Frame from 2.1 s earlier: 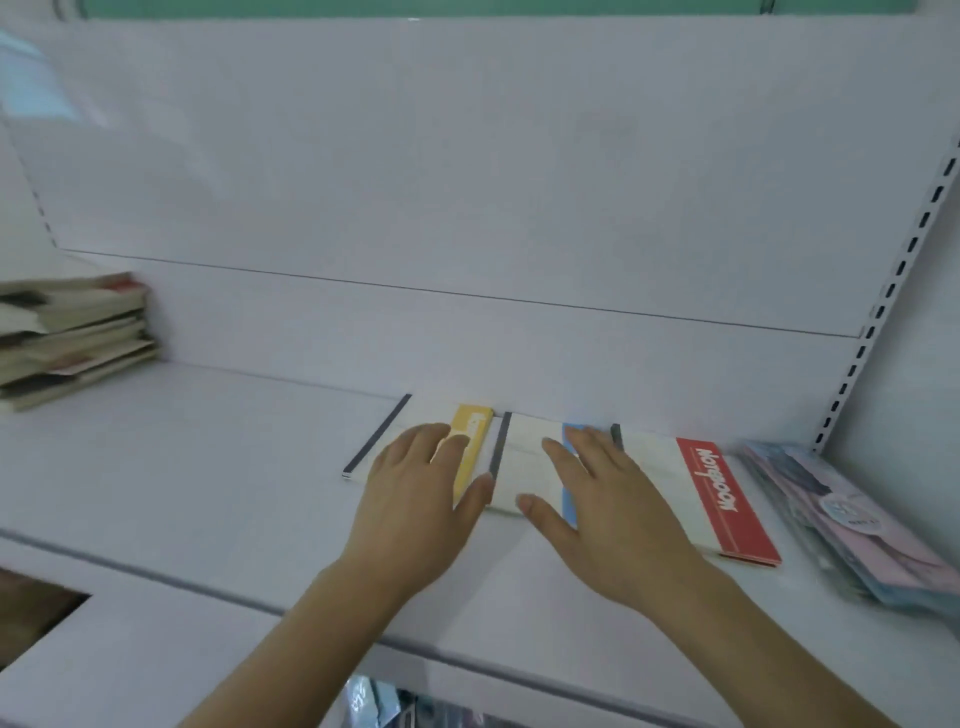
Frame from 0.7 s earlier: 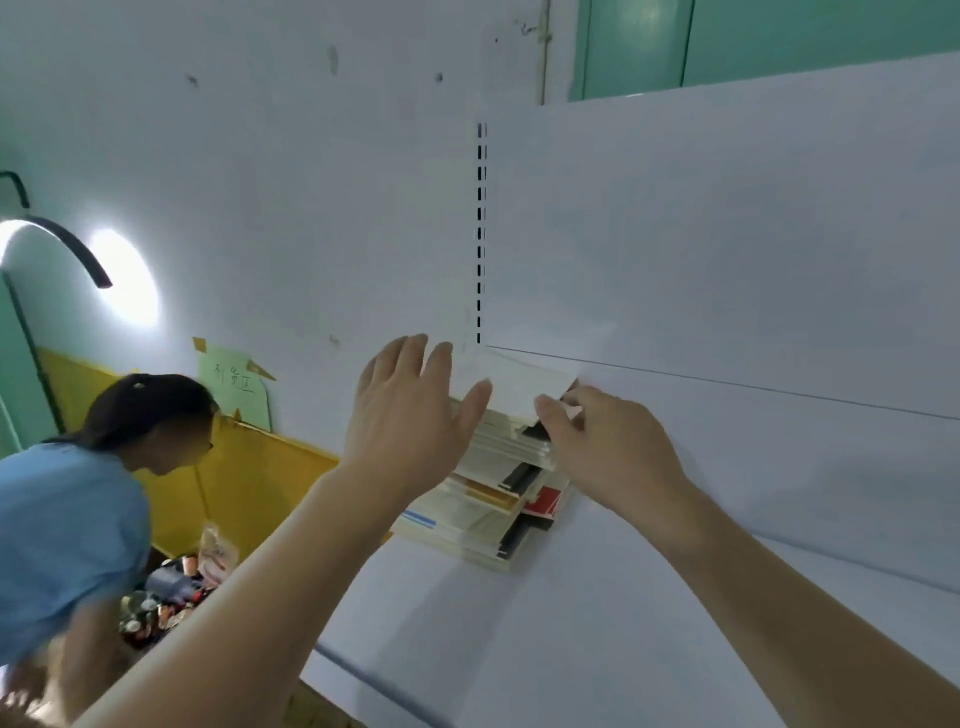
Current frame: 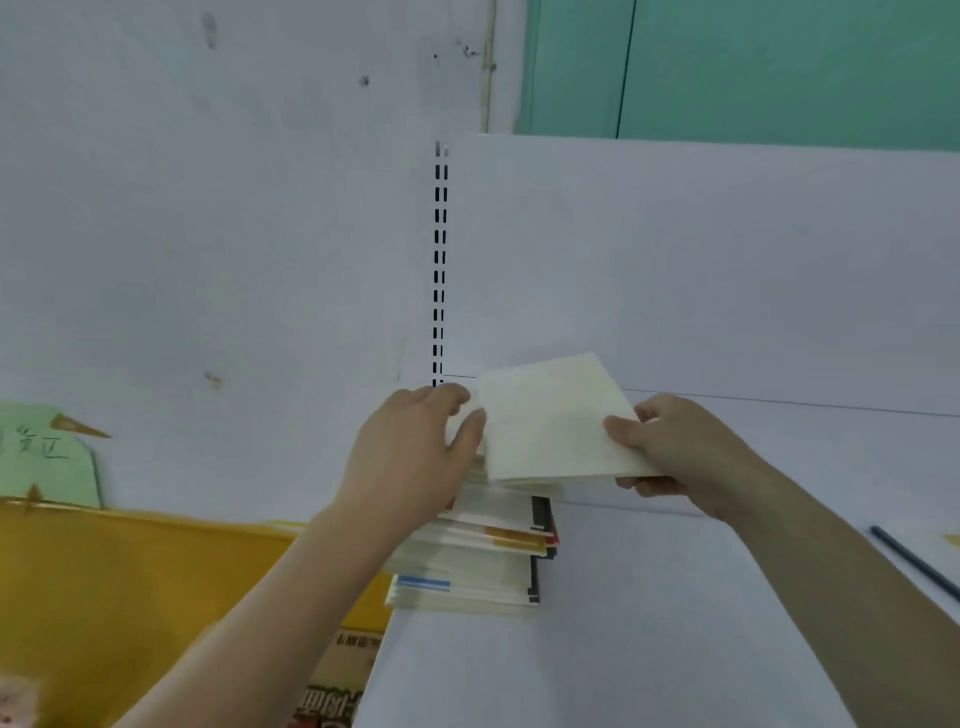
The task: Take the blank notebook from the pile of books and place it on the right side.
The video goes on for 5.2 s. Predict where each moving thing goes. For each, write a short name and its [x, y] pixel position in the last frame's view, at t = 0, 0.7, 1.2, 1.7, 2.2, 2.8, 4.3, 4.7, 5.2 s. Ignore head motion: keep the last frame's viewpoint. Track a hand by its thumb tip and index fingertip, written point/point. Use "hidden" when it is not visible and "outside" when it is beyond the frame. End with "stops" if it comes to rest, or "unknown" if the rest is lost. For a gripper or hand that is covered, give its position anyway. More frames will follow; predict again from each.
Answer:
blank cream notebooks: [555, 420] [543, 425] [573, 383] [573, 371] [675, 405] [873, 531] [877, 586] stops
left hand: [484, 406]/[468, 390] [453, 413]/[425, 423] [502, 376]/[503, 369] [534, 387]/[501, 371] [622, 419]/[609, 412] [799, 519]/[771, 523] [904, 651]/[793, 561] [789, 546]/[733, 522] [498, 422]/[472, 402]
right hand: [607, 417]/[616, 428] [610, 429]/[616, 435] [628, 405]/[637, 403] [628, 395]/[623, 394] [726, 433]/[734, 420] [950, 569]/[913, 532] [905, 593]/[906, 582] [829, 561]/[814, 518] [614, 450]/[603, 470]

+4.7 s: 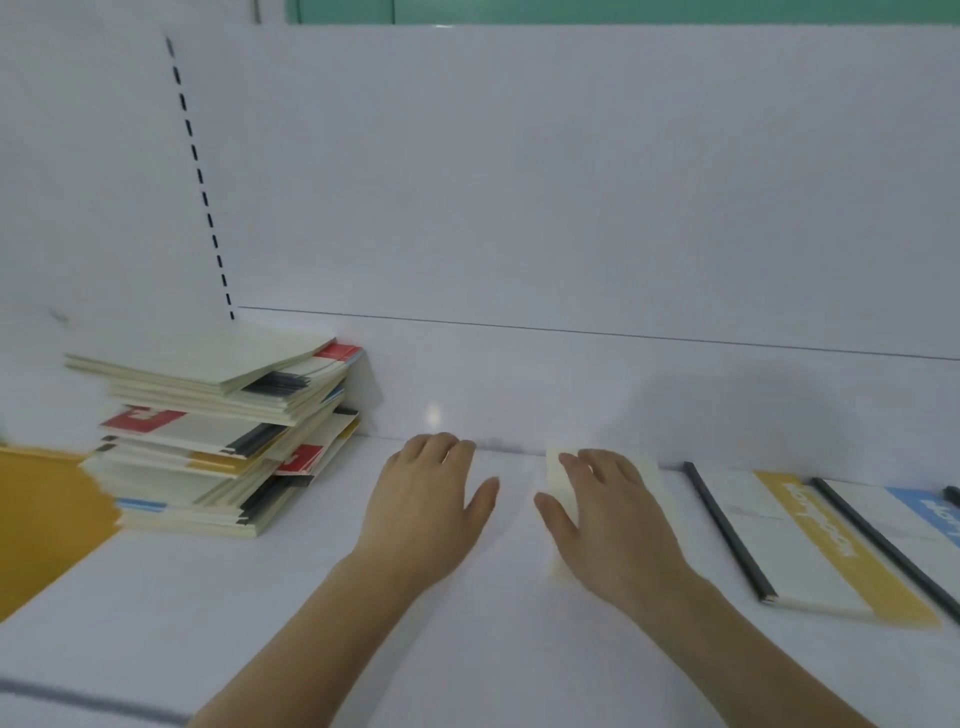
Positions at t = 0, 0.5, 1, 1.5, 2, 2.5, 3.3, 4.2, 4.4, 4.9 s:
blank cream notebooks: [210, 354] [210, 354] [224, 360] [266, 362] [282, 345] [380, 380] [620, 509] [617, 510] [617, 509] [602, 502]
left hand: [494, 472]/[471, 451] [133, 338]/[143, 322] [120, 368]/[159, 385] [154, 371]/[158, 401] [138, 359]/[154, 351] [295, 390]/[297, 375] [580, 498]/[551, 517] [602, 579]/[566, 505] [603, 578]/[565, 500] [549, 494]/[505, 443]
right hand: [543, 488]/[563, 448] [253, 367]/[280, 392] [244, 375]/[271, 406] [305, 373]/[315, 385] [331, 375]/[344, 375] [423, 429]/[419, 398] [681, 531]/[665, 508] [655, 588]/[680, 549] [651, 588]/[680, 553] [579, 508]/[593, 457]

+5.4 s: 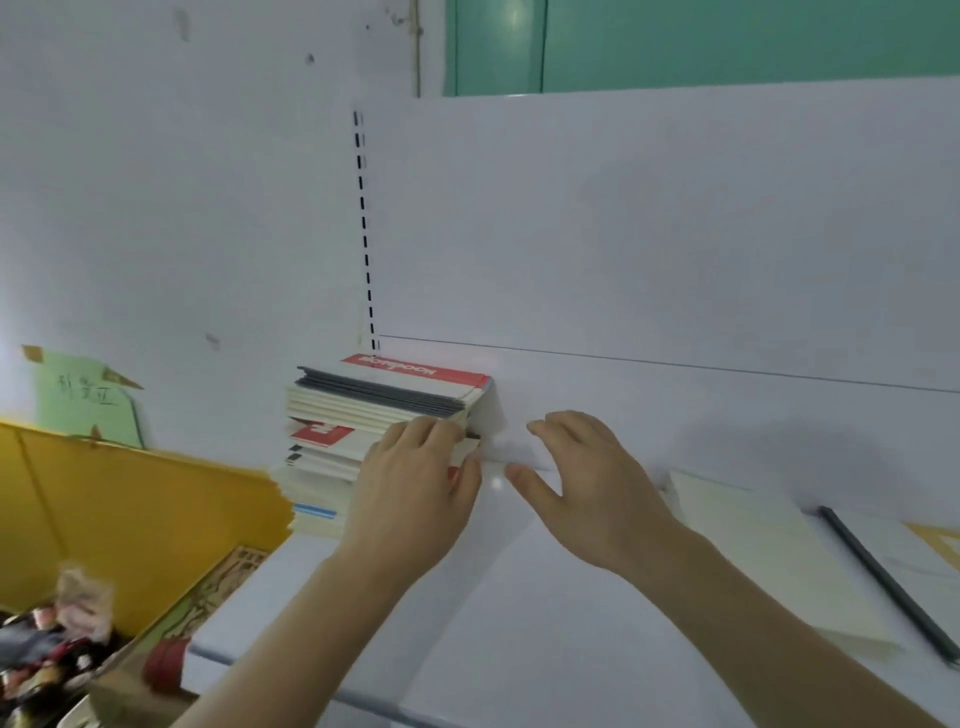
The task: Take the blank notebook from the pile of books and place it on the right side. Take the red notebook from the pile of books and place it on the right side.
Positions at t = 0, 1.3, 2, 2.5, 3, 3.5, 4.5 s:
red-striped notebooks: [398, 381] [327, 358] [384, 355] [481, 369] [706, 498] outside outside
left hand: [470, 454]/[459, 444] [286, 350]/[288, 337] [320, 325]/[346, 328] [423, 359]/[429, 345] [646, 479]/[653, 487] outside outside
right hand: [514, 461]/[534, 430] [415, 404]/[431, 388] [361, 379]/[380, 364] [501, 373]/[527, 351] [770, 534]/[795, 486] outside outside

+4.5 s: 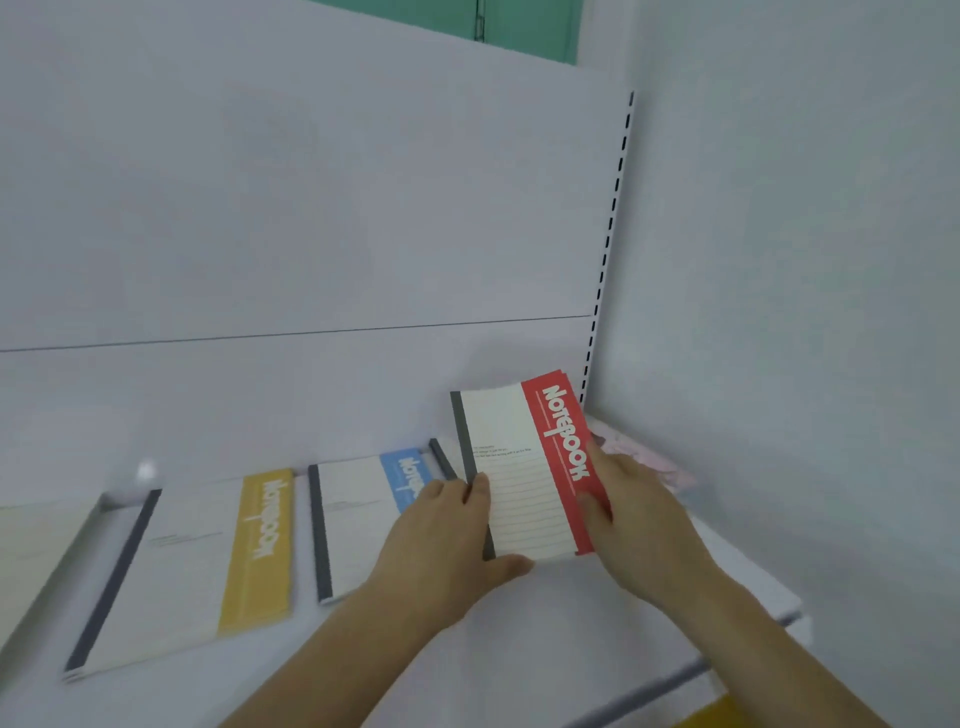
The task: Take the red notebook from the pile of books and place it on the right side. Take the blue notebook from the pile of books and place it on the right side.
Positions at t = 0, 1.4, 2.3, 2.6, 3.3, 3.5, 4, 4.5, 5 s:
red-striped notebooks: [528, 468] [521, 479] [519, 478] [522, 480] [516, 489] stops
left hand: [534, 547]/[494, 466] [518, 525]/[484, 518] [507, 533]/[483, 523] [515, 532]/[489, 525] [451, 523]/[408, 479] [293, 608]/[225, 527] unknown
right hand: [579, 481]/[566, 444] [569, 532]/[553, 494] [575, 522]/[564, 497] [574, 520]/[574, 502] [500, 498]/[490, 435] [360, 570]/[370, 471] outside unknown

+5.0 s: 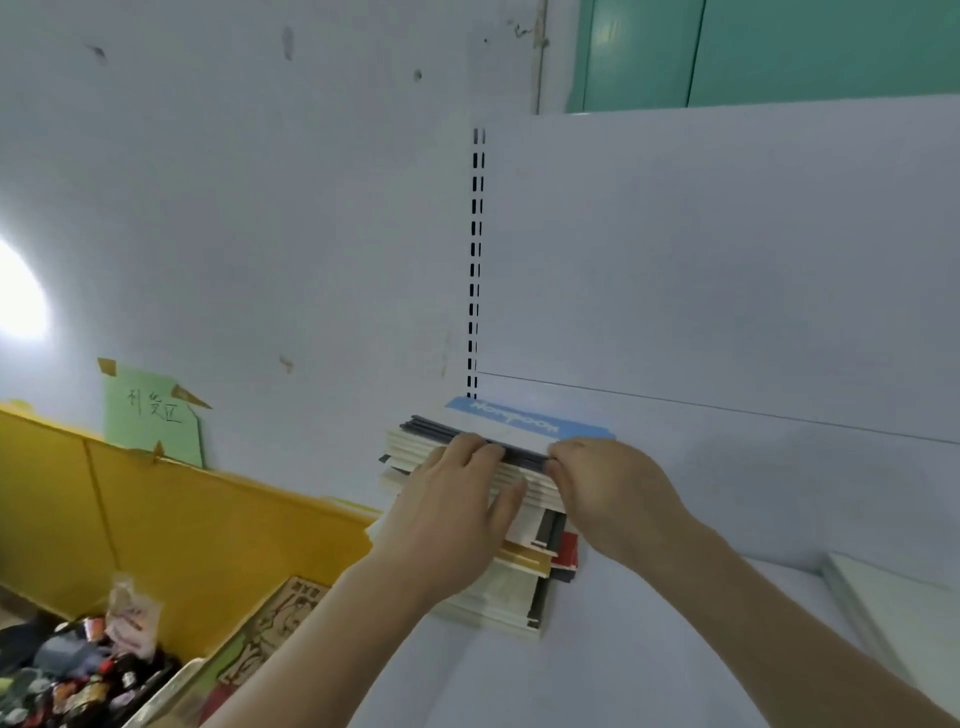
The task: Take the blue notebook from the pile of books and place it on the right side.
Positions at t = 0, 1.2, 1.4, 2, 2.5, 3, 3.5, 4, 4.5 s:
blue-striped notebooks: [510, 428] [437, 414] [417, 398] [529, 389] [668, 461] outside hidden outside outside
left hand: [522, 470]/[506, 438] [367, 394]/[382, 391] [350, 384]/[362, 378] [491, 406]/[492, 379] [610, 447]/[628, 457] outside/[953, 571] unknown
right hand: [548, 453]/[556, 473] [565, 455]/[585, 468] [596, 413]/[609, 440] [501, 499]/[503, 445] [736, 521]/[752, 464] outside unknown

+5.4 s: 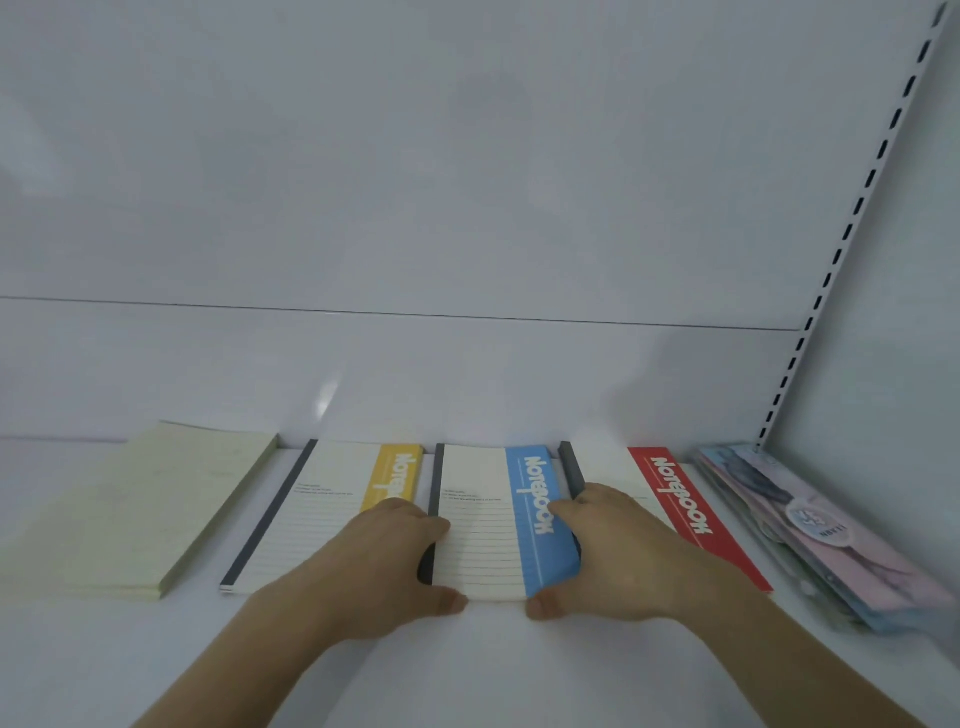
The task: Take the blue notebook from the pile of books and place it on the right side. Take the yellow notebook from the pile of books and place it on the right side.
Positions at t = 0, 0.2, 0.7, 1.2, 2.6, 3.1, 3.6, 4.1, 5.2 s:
left hand: [468, 591]/[432, 556] [461, 588]/[437, 533] [454, 583]/[414, 564] [460, 584]/[441, 508] outside outside outside outside outside
right hand: [523, 608]/[546, 533] [522, 608]/[547, 540] [516, 601]/[539, 538] [518, 584]/[533, 509] outside outside outside outside outside

